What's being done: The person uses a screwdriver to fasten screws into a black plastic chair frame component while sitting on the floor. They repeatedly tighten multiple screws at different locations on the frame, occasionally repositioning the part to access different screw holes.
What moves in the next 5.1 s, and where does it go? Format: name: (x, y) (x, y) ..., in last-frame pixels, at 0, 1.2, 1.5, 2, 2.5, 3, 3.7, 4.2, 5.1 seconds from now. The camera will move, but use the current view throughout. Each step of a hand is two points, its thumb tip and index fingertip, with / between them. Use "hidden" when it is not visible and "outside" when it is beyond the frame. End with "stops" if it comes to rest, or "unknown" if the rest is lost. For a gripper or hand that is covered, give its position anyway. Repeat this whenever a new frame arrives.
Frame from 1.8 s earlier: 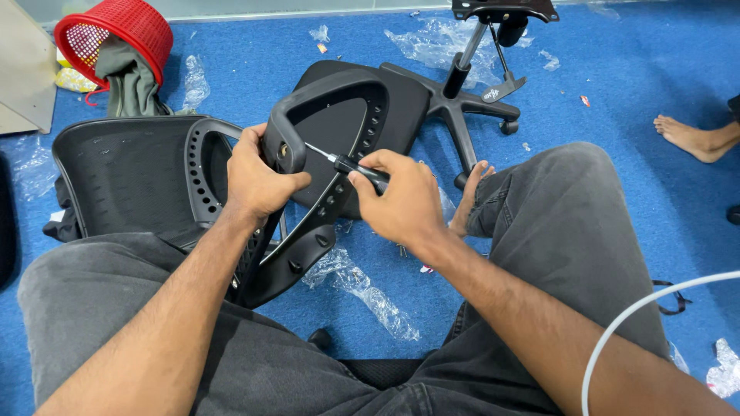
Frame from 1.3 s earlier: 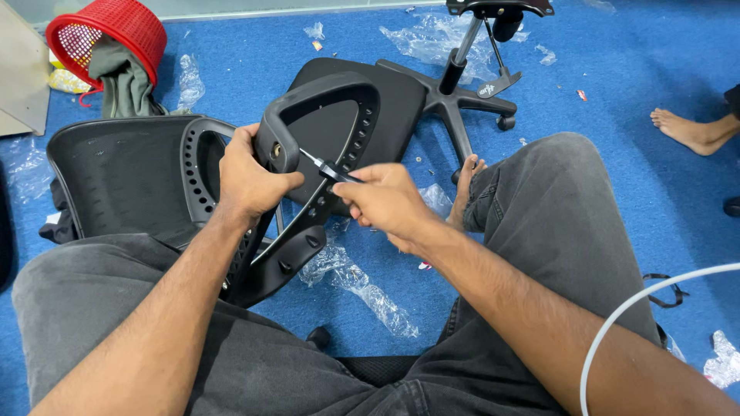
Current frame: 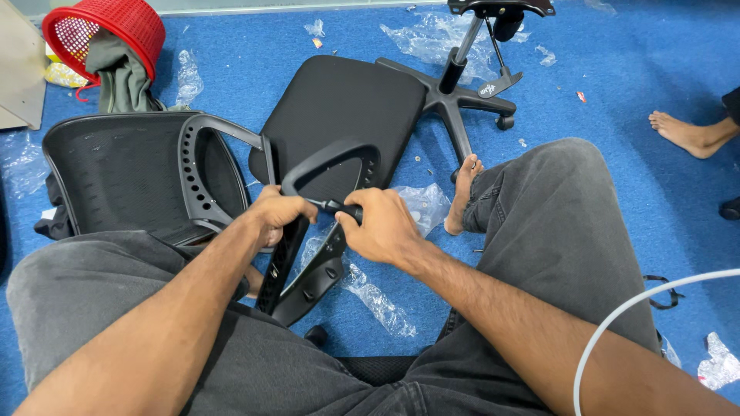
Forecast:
black-handled screwdriver: (332, 207) (329, 216) (331, 217) (327, 203) (326, 200) (322, 209) (327, 199) (329, 204) (326, 183)
black plastic chair armrest frame: (330, 237) (319, 235) (318, 223) (320, 209) (319, 207) (326, 196) (328, 191) (330, 187) (324, 177)
left hand: (315, 217)/(298, 200) (301, 217)/(291, 209) (299, 207)/(295, 187) (292, 191)/(286, 175) (291, 188)/(290, 166) (291, 190)/(292, 166) (292, 187)/(291, 163) (292, 189)/(293, 162) (290, 179)/(287, 156)
right hand: (341, 218)/(346, 216) (334, 224)/(337, 220) (340, 212)/(338, 222) (333, 214)/(347, 216) (336, 212)/(341, 211) (334, 206)/(330, 227) (331, 210)/(335, 219) (330, 201)/(332, 217) (342, 201)/(349, 182)

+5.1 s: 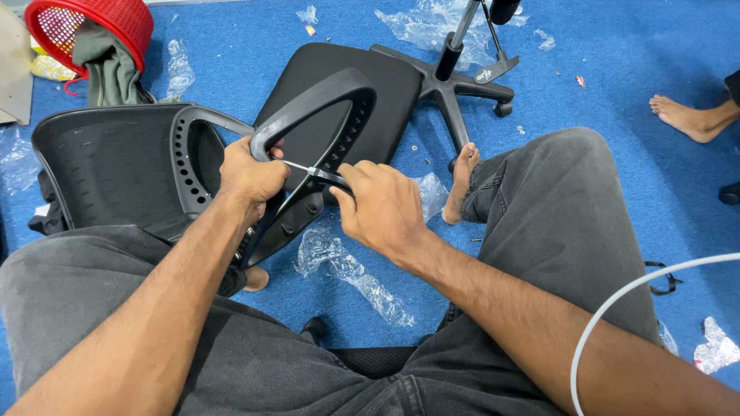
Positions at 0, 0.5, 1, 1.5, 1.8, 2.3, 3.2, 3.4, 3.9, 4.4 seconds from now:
black-handled screwdriver: (320, 174) (317, 176) (323, 179) (320, 184) (323, 164) (341, 148) (323, 158) (312, 167) (327, 143) (335, 154)
black plastic chair armrest frame: (319, 169) (317, 166) (321, 162) (320, 166) (324, 153) (335, 162) (355, 137) (345, 145) (332, 162) (339, 170)
left hand: (284, 172)/(281, 148) (280, 170)/(279, 147) (284, 167)/(281, 144) (281, 169)/(280, 143) (283, 163)/(281, 137) (271, 157)/(263, 117) (282, 141)/(285, 126) (282, 144)/(284, 126) (272, 145)/(272, 117) (279, 147)/(281, 120)
right hand: (337, 193)/(344, 173) (331, 193)/(337, 189) (331, 170)/(327, 188) (328, 178)/(331, 196) (336, 181)/(345, 166) (353, 150)/(352, 171) (318, 204)/(337, 170) (318, 210)/(333, 178) (317, 175)/(327, 185) (350, 159)/(346, 155)

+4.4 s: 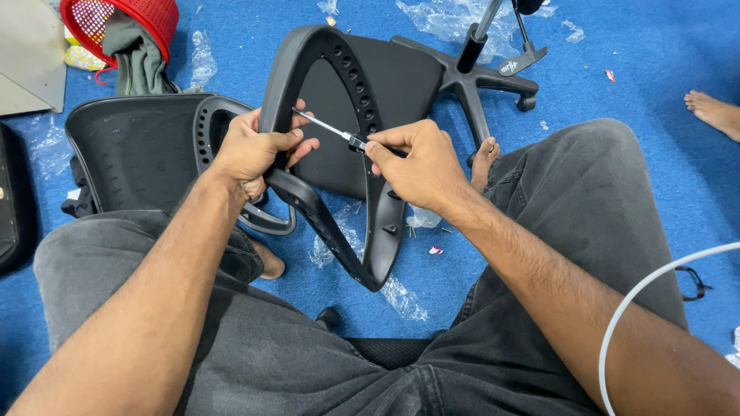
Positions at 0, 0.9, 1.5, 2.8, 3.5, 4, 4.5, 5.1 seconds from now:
black-handled screwdriver: (356, 142) (367, 140) (361, 142) (356, 155) (352, 157) stops
black plastic chair armrest frame: (358, 159) (358, 167) (350, 164) (344, 168) (339, 175) (330, 176) (331, 167) (327, 172)
left hand: (300, 134)/(303, 108) (305, 143)/(310, 117) (303, 143)/(307, 119) (295, 142)/(306, 113) (295, 150)/(304, 122) stops
right hand: (371, 147)/(366, 144) (383, 145)/(378, 141) (375, 162)/(381, 148) (366, 149)/(357, 172) (363, 179)/(362, 180) (364, 169)/(362, 181) (365, 155)/(361, 180) (367, 167)/(367, 182)

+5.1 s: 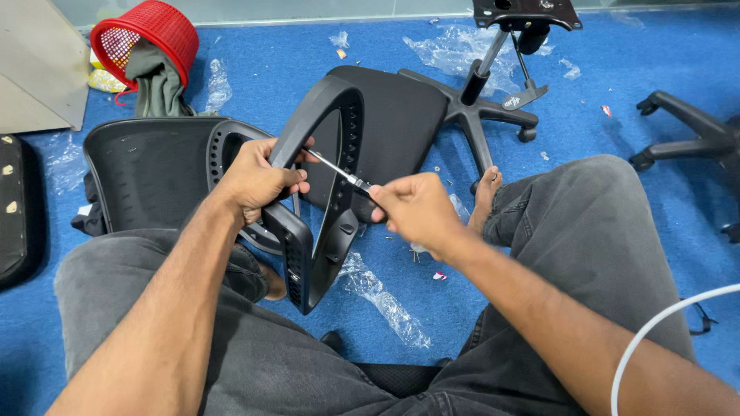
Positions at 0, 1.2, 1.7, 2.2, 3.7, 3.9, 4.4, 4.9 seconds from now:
black-handled screwdriver: (360, 184) (354, 182) (355, 173) (366, 168) (359, 176) (364, 167) (364, 171) (353, 185)
right hand: (374, 191)/(373, 205) (369, 178)/(361, 204) (369, 174)/(377, 186) (381, 178)/(388, 170) (373, 180)/(375, 192) (379, 174)/(385, 176) (380, 184)/(387, 174) (367, 175)/(358, 203)

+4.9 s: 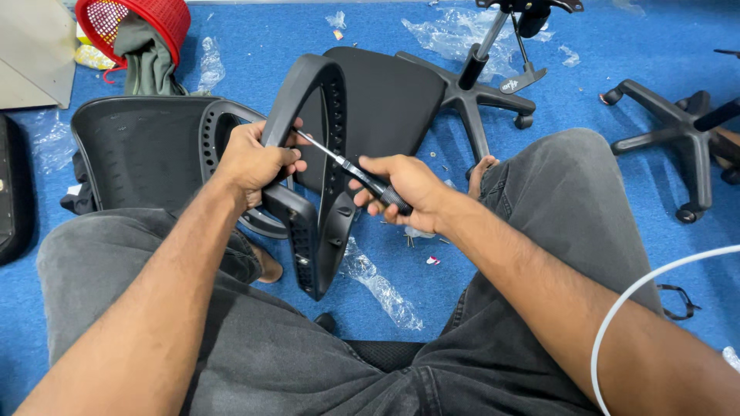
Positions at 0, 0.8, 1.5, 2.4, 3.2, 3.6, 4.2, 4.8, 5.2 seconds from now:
black-handled screwdriver: (350, 169) (357, 166) (358, 177) (405, 229) (391, 178) (392, 183) (390, 188) (397, 172) (386, 171)
black plastic chair armrest frame: (325, 176) (325, 168) (321, 180) (310, 166) (329, 114) (358, 99) (354, 99) (366, 107) (355, 94)
black plastic chair armrest frame: (214, 153) (214, 153) (214, 153) (214, 153) (214, 153) (214, 153) (214, 153) (214, 153) (292, 127)
left hand: (297, 156)/(301, 130) (299, 166)/(310, 140) (315, 166)/(319, 148) (307, 162)/(289, 157) (295, 153)/(285, 172) (332, 178)/(327, 178) (333, 168)/(336, 174) (340, 168)/(343, 176) (316, 168)/(304, 181)
right hand: (364, 160)/(355, 188) (363, 173)/(367, 186) (353, 186)/(372, 211) (395, 247)/(438, 253) (375, 167)/(385, 193) (371, 167)/(376, 189) (375, 177)/(376, 192) (387, 162)/(389, 172) (378, 164)/(379, 174)

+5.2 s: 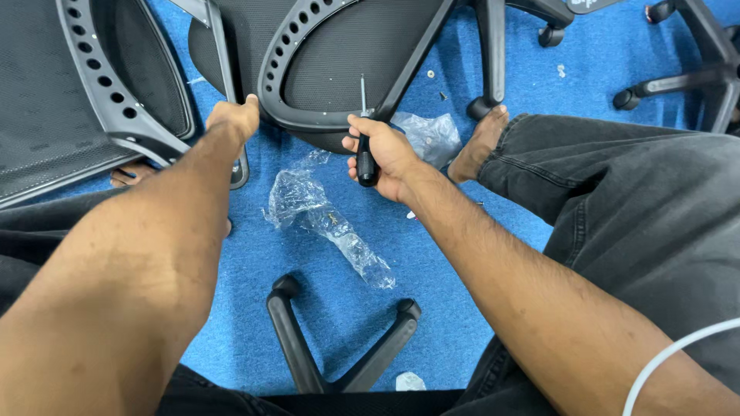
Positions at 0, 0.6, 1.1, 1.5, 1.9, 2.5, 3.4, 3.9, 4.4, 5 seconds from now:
black-handled screwdriver: (364, 132) (357, 141) (345, 142) (343, 180) (341, 231) (618, 296) outside (597, 338) (527, 281) (442, 331)
black plastic chair armrest frame: (127, 92) (130, 87) (123, 107) (155, 168) (228, 383) hidden hidden hidden (364, 286) (379, 221)
left hand: (254, 98)/(235, 115) (258, 113)/(242, 115) (206, 144)/(195, 133) (186, 164)/(183, 155) (214, 181)/(201, 191) (291, 177)/(293, 160) (311, 257)/(222, 218) (362, 317)/(404, 256) (198, 192)/(180, 139) (204, 208)/(107, 103)
right hand: (353, 119)/(352, 134) (344, 124)/(343, 140) (329, 122)/(331, 142) (322, 159)/(329, 179) (284, 250)/(318, 253) outside/(523, 301) outside (541, 404)/(535, 342) (500, 314)/(486, 314) outside/(437, 352)

